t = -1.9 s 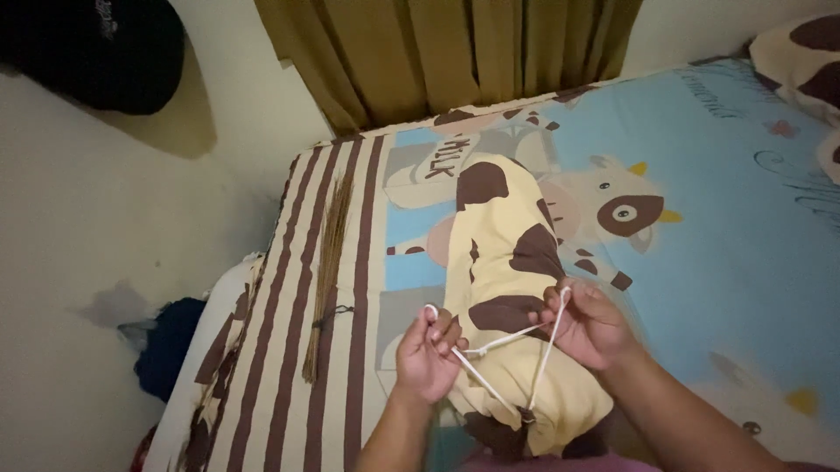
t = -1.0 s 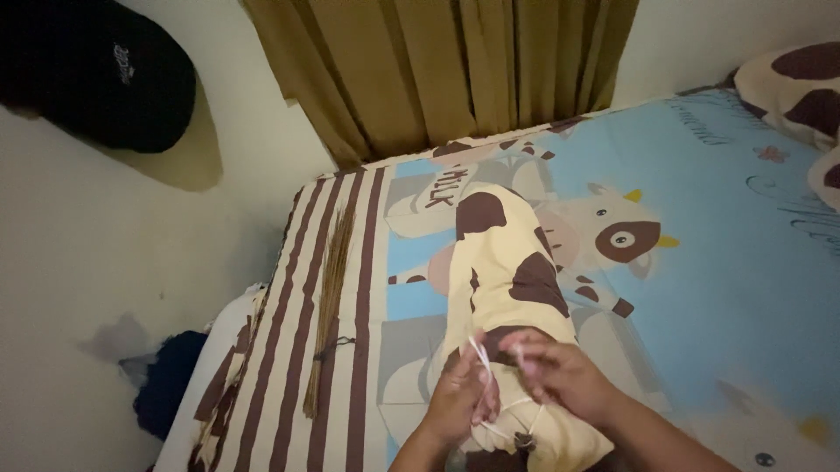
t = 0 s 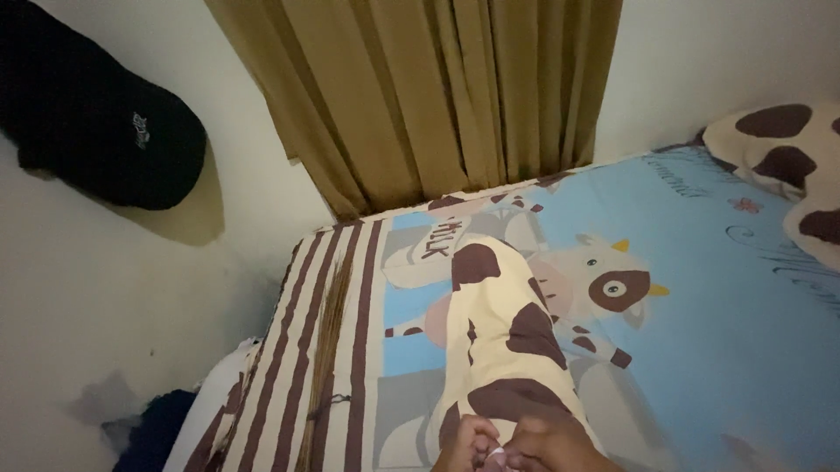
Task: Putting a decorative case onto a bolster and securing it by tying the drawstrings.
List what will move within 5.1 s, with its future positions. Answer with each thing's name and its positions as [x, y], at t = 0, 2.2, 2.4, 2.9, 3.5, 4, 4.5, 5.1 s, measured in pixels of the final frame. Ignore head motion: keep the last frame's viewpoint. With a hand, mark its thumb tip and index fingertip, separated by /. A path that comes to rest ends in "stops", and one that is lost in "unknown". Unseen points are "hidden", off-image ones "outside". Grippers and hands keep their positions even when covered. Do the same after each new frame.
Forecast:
left hand: [502, 449]/[493, 436] [466, 434]/[473, 437] [460, 434]/[467, 438] outside outside outside outside outside
right hand: [499, 449]/[515, 450] [546, 413]/[543, 420] [555, 411]/[552, 415] [580, 423]/[572, 423] [571, 444]/[559, 442] [583, 454]/[569, 445] [583, 454]/[573, 446] [572, 444]/[546, 414]

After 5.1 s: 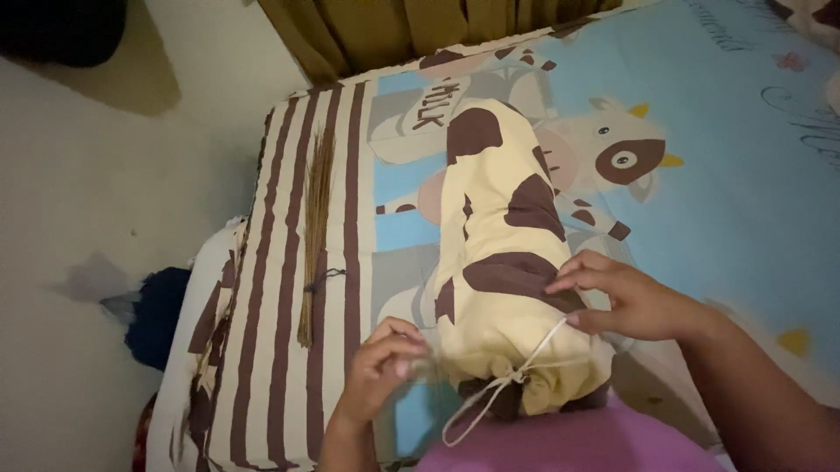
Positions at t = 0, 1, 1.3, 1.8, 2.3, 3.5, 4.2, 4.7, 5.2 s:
left hand: [409, 363]/[424, 355] [490, 389]/[518, 394] [475, 379]/[513, 382] [490, 372]/[517, 379] [510, 362]/[502, 345] [505, 358]/[504, 354] [512, 365]/[508, 348] [510, 360]/[491, 370] [496, 357]/[494, 345]
right hand: [570, 321]/[546, 294] [534, 371]/[532, 371] [528, 356]/[525, 355] [552, 350]/[529, 344] [564, 345]/[554, 346] [527, 364]/[518, 365] [517, 344]/[516, 367] [510, 354]/[503, 355] [512, 347]/[505, 357]

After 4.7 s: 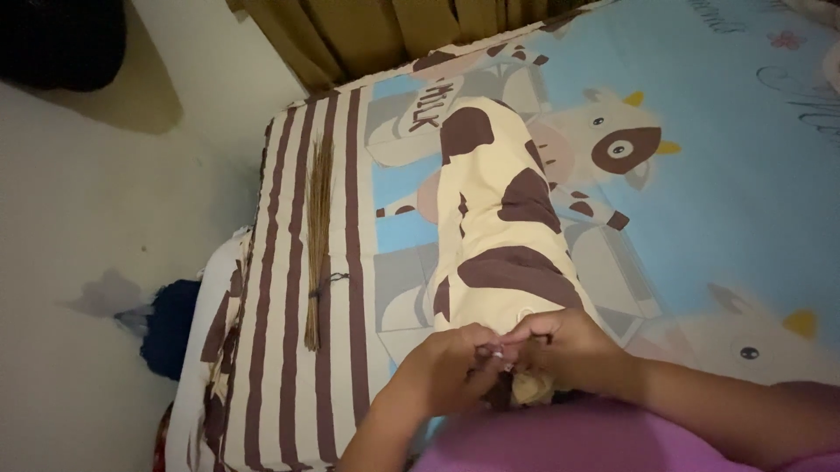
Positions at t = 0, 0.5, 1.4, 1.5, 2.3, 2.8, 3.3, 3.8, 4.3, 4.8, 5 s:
bolster in cow-print drawstring case: [501, 243] [501, 245] [499, 246] [498, 245] [497, 244] [506, 243] [640, 243] [662, 230] [646, 235] [565, 287] [517, 329]
left hand: [502, 356]/[484, 366] [490, 353]/[487, 341] [484, 344]/[503, 353] [477, 346]/[496, 356] [455, 361]/[453, 341] [469, 349]/[462, 319] [487, 356]/[482, 335] [490, 360]/[480, 334] [429, 372]/[431, 357] [351, 362]/[322, 344] [334, 363]/[293, 359]
right hand: [503, 349]/[497, 351] [505, 342]/[499, 353] [501, 341]/[503, 353] [506, 340]/[499, 346] [535, 346]/[507, 304] [524, 374]/[503, 349] outside [642, 276]/[697, 229] [651, 245]/[661, 223] [623, 252]/[646, 269] [582, 271]/[606, 278]

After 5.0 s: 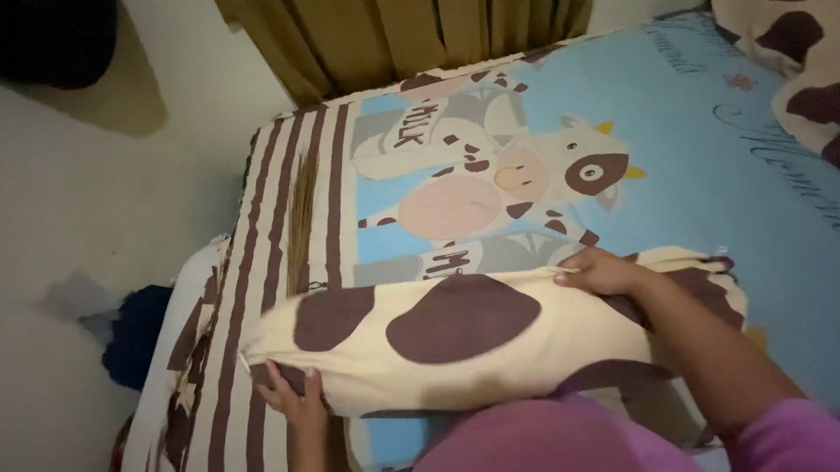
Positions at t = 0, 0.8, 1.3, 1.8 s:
bolster in cow-print drawstring case: [492, 334] [489, 319] [508, 318] [489, 325]
left hand: [309, 367]/[267, 363] [332, 320]/[313, 307] [299, 343]/[284, 341] [355, 421]/[322, 403]
right hand: [554, 279]/[576, 286] [634, 278]/[649, 265] [730, 342]/[733, 341] unknown

